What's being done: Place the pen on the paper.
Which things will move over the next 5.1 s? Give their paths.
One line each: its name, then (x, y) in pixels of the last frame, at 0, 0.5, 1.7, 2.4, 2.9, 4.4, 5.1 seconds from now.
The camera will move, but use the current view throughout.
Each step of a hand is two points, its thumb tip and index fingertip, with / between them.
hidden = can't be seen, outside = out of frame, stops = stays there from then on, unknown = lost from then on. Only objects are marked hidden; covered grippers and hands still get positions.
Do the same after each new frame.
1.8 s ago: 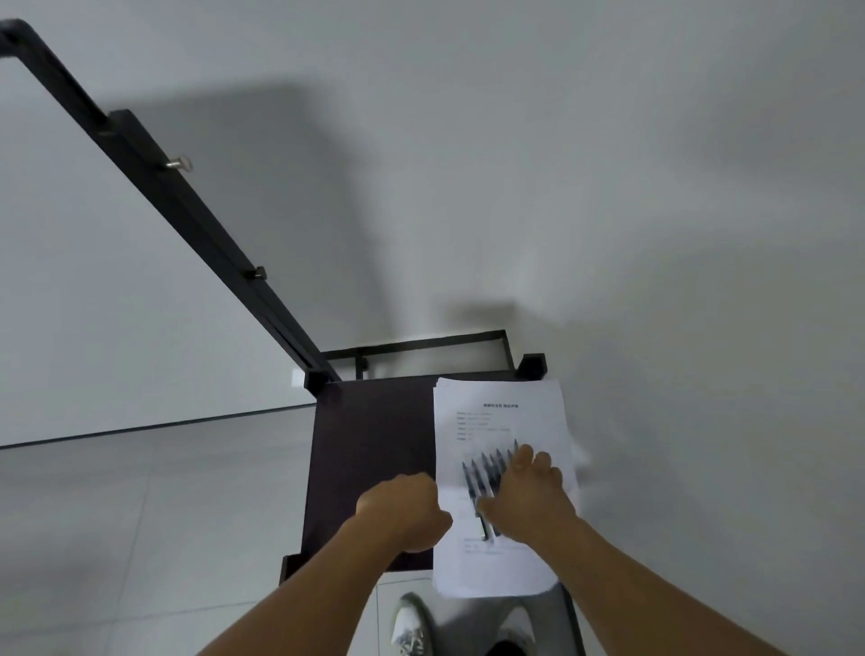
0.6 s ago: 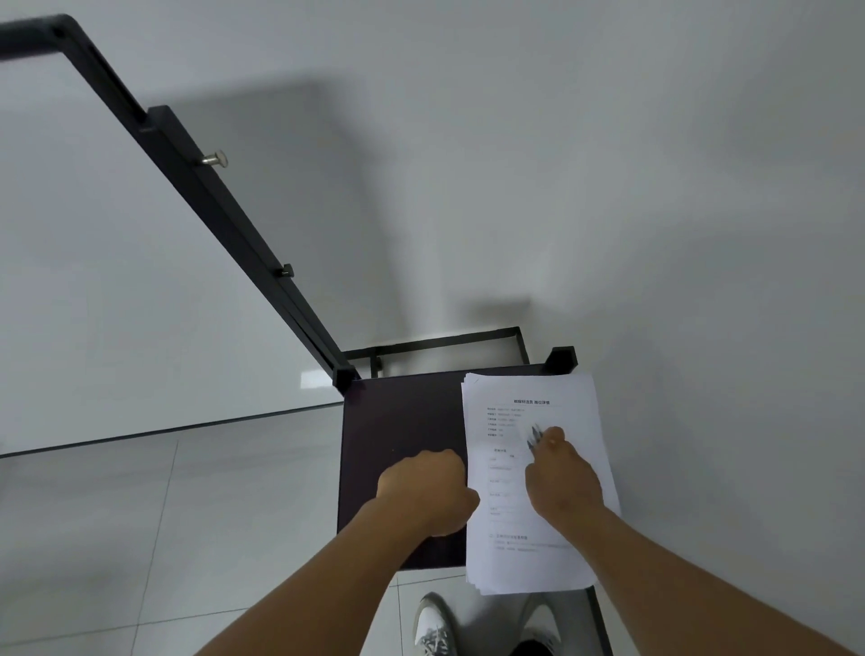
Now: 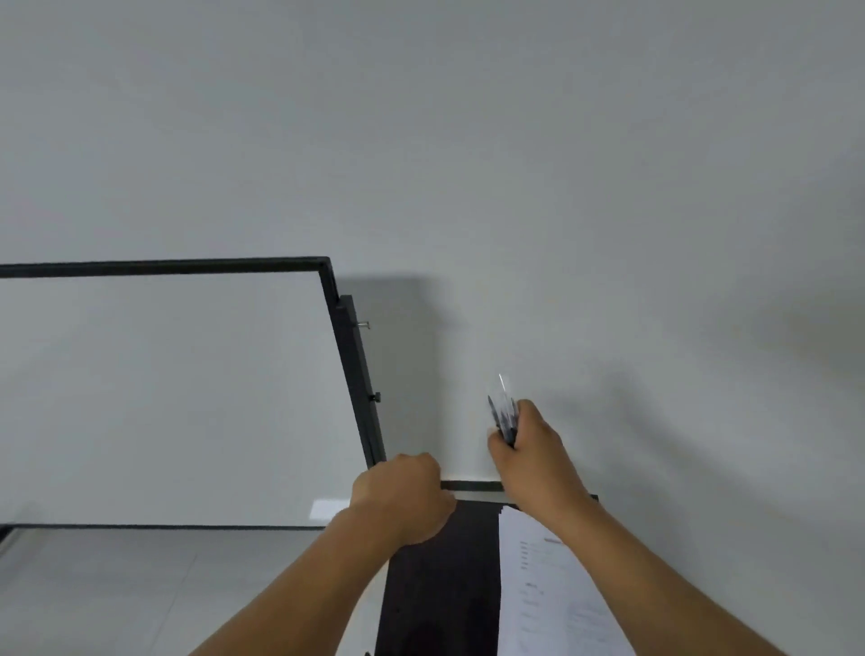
bunch of clear black gel pens: (510, 430) (275, 371) hidden outside hidden hidden hidden
left hand: (444, 490)/(426, 501) (196, 474)/(161, 509) unknown
right hand: (496, 430)/(506, 434) (223, 366)/(248, 378) unknown

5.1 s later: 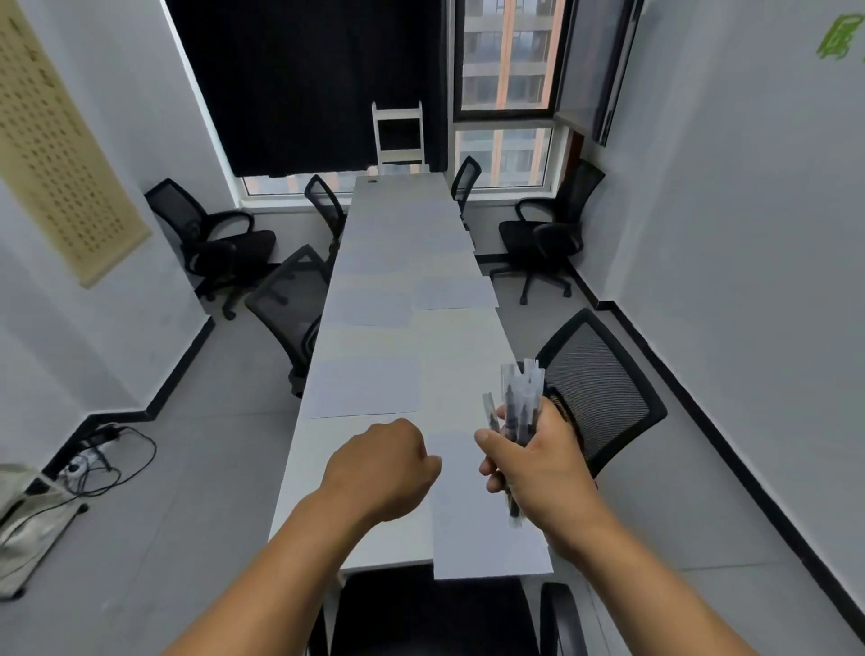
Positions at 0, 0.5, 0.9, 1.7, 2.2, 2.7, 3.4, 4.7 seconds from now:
bunch of clear black gel pens: (518, 436) (514, 457) (522, 481) (535, 510) (537, 509) (540, 493) (442, 448) outside
clear black gel pen: hidden (502, 468) (511, 490) (478, 514) stops
left hand: (424, 456)/(399, 474) (478, 429)/(478, 454) (494, 465)/(497, 483) (474, 483)/(467, 487) (470, 492)/(459, 495) (472, 474)/(461, 489) (356, 433)/(344, 464) outside
right hand: (482, 430)/(494, 413) (486, 455)/(495, 439) (495, 475)/(501, 463) (511, 501)/(518, 490) (512, 501)/(520, 489) (516, 484)/(520, 478) (407, 439)/(409, 434) outside

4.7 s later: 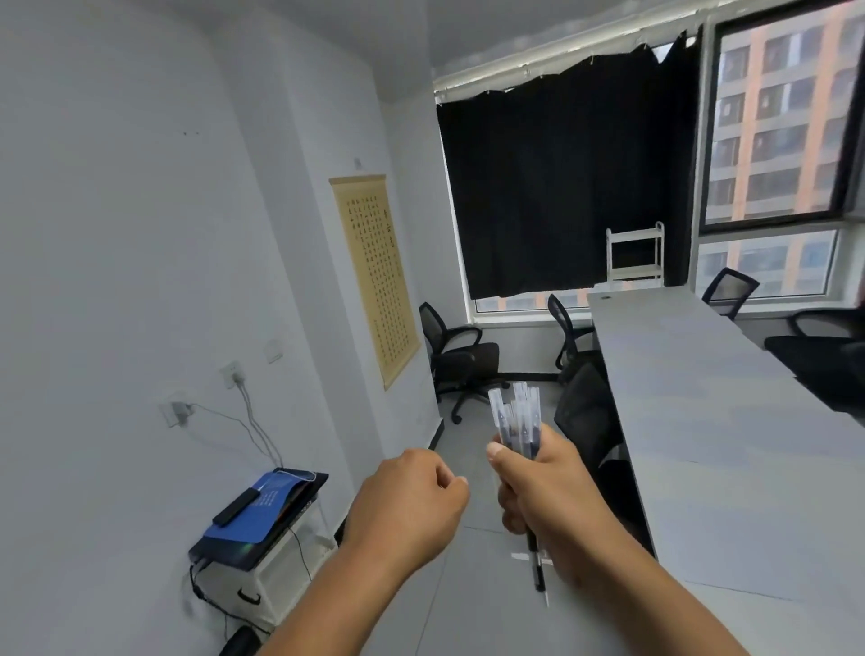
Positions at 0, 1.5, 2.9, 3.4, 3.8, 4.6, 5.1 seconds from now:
bunch of clear black gel pens: (526, 476) (630, 409) (752, 482) (747, 498) (744, 510) (748, 547) (753, 547)
clear black gel pen: hidden hidden hidden (763, 509) (757, 526) (738, 551) (741, 556)
left hand: (461, 473)/(444, 500) (616, 368)/(601, 376) (760, 443)/(740, 449) (779, 482)/(764, 484) (765, 501)/(743, 494) (773, 537)/(761, 532) (771, 537)/(757, 537)
right hand: (494, 451)/(499, 456) (628, 394)/(628, 396) (763, 468)/(760, 473) (759, 485)/(762, 488) (761, 498)/(758, 502) (768, 538)/(760, 542) (769, 538)/(763, 541)

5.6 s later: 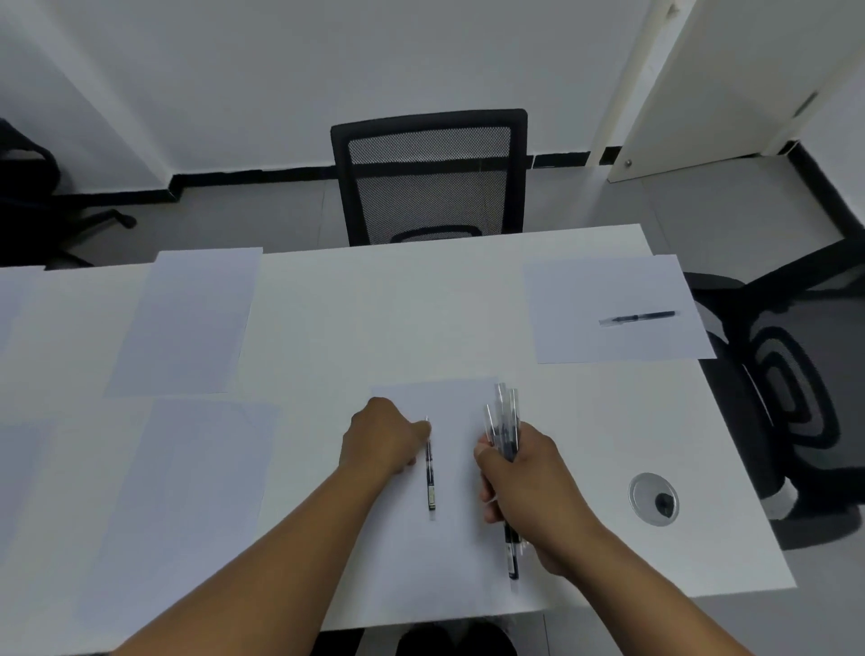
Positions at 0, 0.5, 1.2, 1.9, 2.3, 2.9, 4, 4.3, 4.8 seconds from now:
bunch of clear black gel pens: (508, 473) (479, 505) outside outside outside (40, 574) (138, 530) (169, 527) (180, 526)
clear black gel pen: hidden hidden hidden hidden hidden hidden (163, 516) (173, 505) (187, 501)
left hand: (421, 425)/(407, 443) (373, 438)/(343, 479) outside unknown
right hand: (486, 449)/(482, 456) (448, 472)/(460, 491) outside outside outside (14, 549)/(39, 566) (136, 499)/(126, 527) (169, 503)/(155, 520) (178, 501)/(168, 517)

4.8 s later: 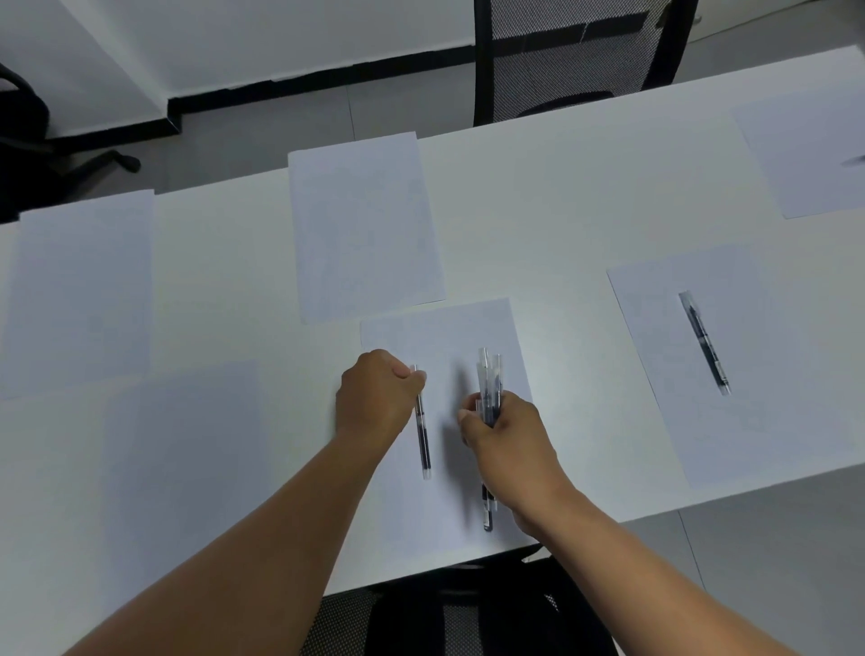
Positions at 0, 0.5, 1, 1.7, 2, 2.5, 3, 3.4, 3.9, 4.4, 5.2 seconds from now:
bunch of clear black gel pens: (489, 438) (491, 435) (489, 444) (487, 515) (398, 640) outside hidden outside outside outside (147, 473)
clear black gel pen: hidden hidden hidden hidden hidden hidden hidden hidden hidden outside (84, 496)
left hand: (418, 371)/(406, 389) (422, 374)/(403, 398) (400, 375)/(387, 401) (333, 396)/(333, 453) (171, 543)/(196, 600) outside unknown
right hand: (469, 414)/(473, 431) (471, 414)/(476, 432) (464, 413)/(462, 418) (418, 465)/(451, 494) (272, 640)/(337, 603) outside unknown

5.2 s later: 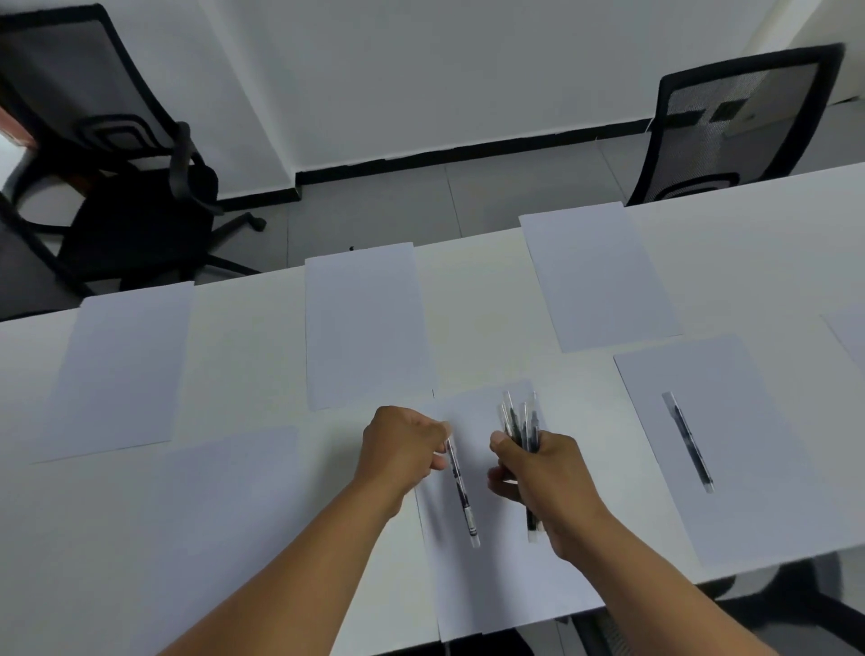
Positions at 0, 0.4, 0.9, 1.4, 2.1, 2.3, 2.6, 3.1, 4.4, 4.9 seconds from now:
bunch of clear black gel pens: (524, 465) (535, 473) (544, 470) (545, 472) (519, 471) (503, 476) (451, 492) (259, 543) (158, 583) (197, 554)
clear black gel pen: hidden hidden hidden hidden hidden hidden hidden hidden (141, 594) (162, 550)
left hand: (439, 427)/(439, 440) (453, 439)/(451, 453) (464, 439)/(450, 455) (469, 441)/(451, 459) (444, 429)/(440, 458) (418, 435)/(415, 472) (355, 449)/(355, 491) (150, 497)/(160, 542) (123, 524)/(128, 549) (158, 489)/(158, 514)
right hand: (494, 439)/(503, 463) (504, 448)/(517, 468) (514, 444)/(523, 470) (515, 447)/(523, 467) (486, 446)/(499, 466) (466, 450)/(482, 477) (420, 469)/(425, 483) (215, 518)/(226, 552) (115, 564)/(124, 585) (173, 532)/(164, 562)

